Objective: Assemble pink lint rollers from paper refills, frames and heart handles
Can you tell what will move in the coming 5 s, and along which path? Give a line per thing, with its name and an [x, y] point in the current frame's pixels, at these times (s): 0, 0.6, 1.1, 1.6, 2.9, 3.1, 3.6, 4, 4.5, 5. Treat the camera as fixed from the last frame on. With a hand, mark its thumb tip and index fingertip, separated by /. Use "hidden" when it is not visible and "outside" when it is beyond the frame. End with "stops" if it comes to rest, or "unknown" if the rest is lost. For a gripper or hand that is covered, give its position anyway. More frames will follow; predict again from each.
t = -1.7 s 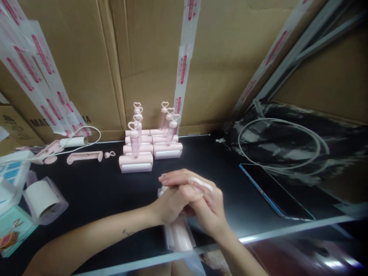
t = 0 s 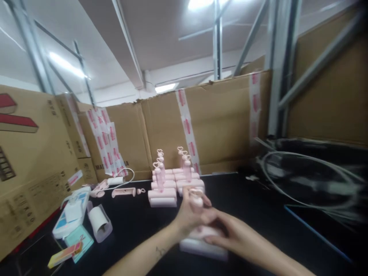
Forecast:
assembled pink lint roller with heart handle: [201, 234] [202, 194] [202, 187] stops
translucent purple roller cover: [103, 229] [103, 229] [85, 237] [173, 239] [178, 212] [172, 210] [165, 213] stops
white paper refill roll: [99, 221] [99, 221] [84, 226] [173, 230] [204, 212] [208, 212] [211, 196] [219, 187] [206, 204] [211, 213]
round pink end cap: hidden hidden hidden hidden [191, 214] [191, 214] [193, 225] [200, 212] [207, 223] [207, 223]
right hand: [243, 230]/[238, 213] [232, 185]/[237, 171] [129, 224]/[132, 207] [214, 223]/[202, 215] [238, 207]/[231, 208] [240, 204]/[233, 203] [245, 194]/[240, 191] [254, 186]/[250, 182] [242, 202]/[235, 202] [241, 209]/[235, 210]

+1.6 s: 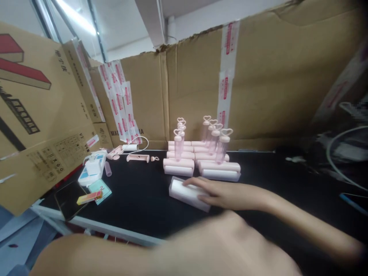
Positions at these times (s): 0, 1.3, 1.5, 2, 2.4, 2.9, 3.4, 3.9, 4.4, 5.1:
translucent purple roller cover: [189, 199] [194, 177] [189, 175] [182, 176] stops
white paper refill roll: [187, 192] [221, 182] [226, 182] [233, 168] [245, 159] [225, 175] [229, 184] [229, 183] [230, 186] [231, 187]
round pink end cap: hidden [208, 181] [208, 181] [210, 191] [219, 180] [225, 192] stops
left hand: [285, 256]/[295, 251] [211, 190]/[222, 195] [207, 186]/[212, 175] [231, 195]/[245, 193] [259, 196]/[254, 185] [258, 217]/[249, 188] [248, 208]/[250, 194] [244, 204]/[247, 196] [245, 203]/[245, 195] [245, 203]/[247, 193]
right hand: [234, 193]/[220, 183] [268, 182]/[259, 181] [274, 179]/[264, 177] [285, 170]/[281, 165] [304, 162]/[301, 155] [275, 178]/[266, 177] [272, 184]/[265, 184] [273, 185]/[268, 187] [273, 187]/[268, 189] [274, 188]/[269, 188]

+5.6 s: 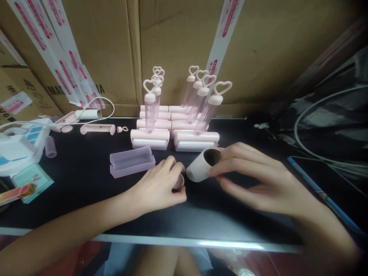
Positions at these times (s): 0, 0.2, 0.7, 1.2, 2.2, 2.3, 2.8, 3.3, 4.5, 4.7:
white paper refill roll: [202, 166] [200, 162] [188, 157] [180, 166] [185, 160] [184, 160] [174, 148] [190, 183] [200, 159] [187, 165]
round pink end cap: [179, 181] [178, 175] [175, 142] [181, 151] [180, 147] [179, 147] hidden hidden hidden hidden
pink roller frame: [98, 129] [98, 129] [98, 129] [98, 129] [98, 129] [98, 129] [98, 129] [98, 129] [177, 165] [169, 159]
left hand: [217, 182]/[220, 173] [218, 178]/[222, 168] [223, 153]/[216, 146] [226, 166]/[236, 158] [224, 175]/[247, 160] [225, 176]/[247, 160] [224, 153]/[217, 131] [241, 162]/[224, 142] [238, 147]/[234, 141] [242, 165]/[222, 146]
right hand: [255, 173]/[249, 174] [251, 166]/[243, 165] [231, 174]/[227, 140] [221, 188]/[213, 154] [223, 188]/[214, 156] [223, 188]/[214, 156] [223, 192]/[224, 142] [234, 203]/[238, 143] [239, 198]/[262, 149] [228, 201]/[237, 152]

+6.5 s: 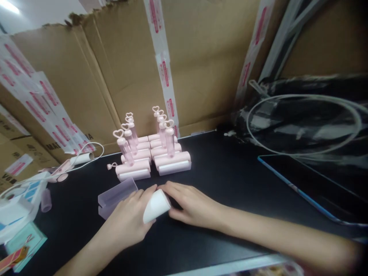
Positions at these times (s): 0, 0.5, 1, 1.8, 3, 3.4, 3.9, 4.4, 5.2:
translucent purple roller cover: [117, 196] [117, 196] [117, 196] [117, 196] [117, 196] [117, 196] [117, 196] [117, 196] [162, 223]
white paper refill roll: [155, 206] [163, 202] [161, 207] [158, 207] [169, 216] [165, 216] [147, 198] [148, 216] [164, 235]
pink roller frame: [166, 197] [179, 193] [177, 195] [171, 197] [181, 204] [176, 205] [164, 197] [164, 210] [158, 213]
left hand: [190, 212]/[195, 184] [183, 212]/[194, 184] [184, 217]/[199, 190] [194, 220]/[197, 190] [188, 217]/[189, 213] [186, 215]/[186, 210] [203, 189]/[194, 177] [207, 177]/[198, 173] [189, 224]/[181, 184]
right hand: [208, 203]/[196, 191] [212, 204]/[206, 205] [212, 204]/[203, 204] [210, 207]/[197, 194] [205, 212]/[200, 207] [212, 219]/[193, 199] [207, 194]/[196, 168] [206, 197]/[197, 173] [219, 188]/[203, 179]

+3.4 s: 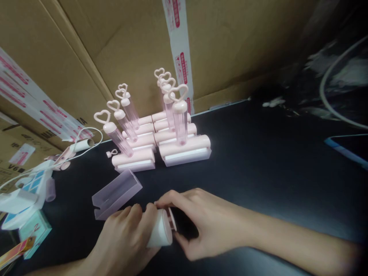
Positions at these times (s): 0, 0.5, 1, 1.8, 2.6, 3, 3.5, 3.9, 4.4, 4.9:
translucent purple roller cover: [117, 194] [117, 194] [117, 194] [157, 232] [167, 224] [153, 241] outside stops
white paper refill roll: [157, 229] [109, 235] outside hidden [160, 230] [145, 246] outside stops
pink roller frame: [171, 218] [128, 243] outside hidden [155, 215] [142, 229] [123, 262] stops
translucent pink handle tube: [50, 189] [50, 189] [50, 189] [50, 189] [50, 189] [50, 189] [50, 189] [50, 189] [2, 222] outside
small clear plastic connector: hidden hidden hidden hidden hidden hidden [213, 126] [181, 139] [190, 135] [200, 129]
left hand: [187, 221]/[187, 217] [208, 199]/[196, 177] [214, 185]/[202, 172] [189, 238]/[180, 185] [192, 225]/[189, 183] [194, 231]/[191, 184] [143, 154]/[147, 145] [147, 159]/[146, 149] [113, 177]/[109, 172] [105, 175]/[110, 162]
right hand: [221, 232]/[195, 204] [214, 210]/[198, 167] [212, 216]/[199, 174] [233, 217]/[205, 195] [235, 171]/[218, 154] [250, 104]/[251, 97] [253, 115]/[253, 112] [252, 135]/[251, 134] [242, 137]/[244, 137] [266, 118]/[259, 119]

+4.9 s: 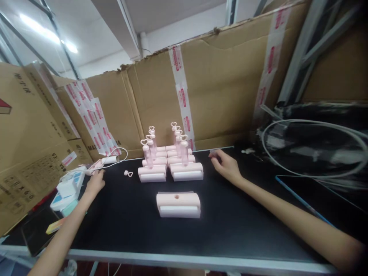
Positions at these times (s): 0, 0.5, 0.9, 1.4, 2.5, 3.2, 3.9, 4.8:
translucent purple roller cover: [179, 213] [179, 213] [179, 213] [179, 213] [186, 216] [184, 219] [175, 230] [175, 202]
white paper refill roll: [179, 210] [179, 210] [179, 210] [179, 210] [185, 213] [184, 216] [175, 227] [172, 198]
pink roller frame: [178, 199] [178, 199] [178, 199] [178, 199] [185, 203] [184, 206] [177, 216] [173, 190]
translucent pink handle tube: [79, 185] hidden [141, 158] [169, 171] [186, 182] [186, 185] [175, 194] [173, 169]
pink heart-shaped handle cap: [128, 173] [128, 173] [128, 173] [128, 173] [128, 173] [128, 173] [128, 173] [129, 161]
small clear plastic connector: [212, 155] [206, 162] [201, 169] [191, 181] [202, 184] [203, 187] [194, 196] hidden
left hand: [141, 175]/[144, 167] [179, 162]/[180, 156] [192, 150]/[195, 147] [210, 154]/[219, 159] [209, 217]/[209, 195] [206, 219]/[209, 198] [200, 220]/[205, 201] [166, 162]/[167, 162]
right hand: [250, 154]/[247, 154] [214, 174]/[210, 151] [209, 175]/[206, 164] [211, 187]/[215, 185] [210, 193]/[208, 188] [212, 196]/[206, 197] [206, 209]/[196, 202] [212, 196]/[209, 182]

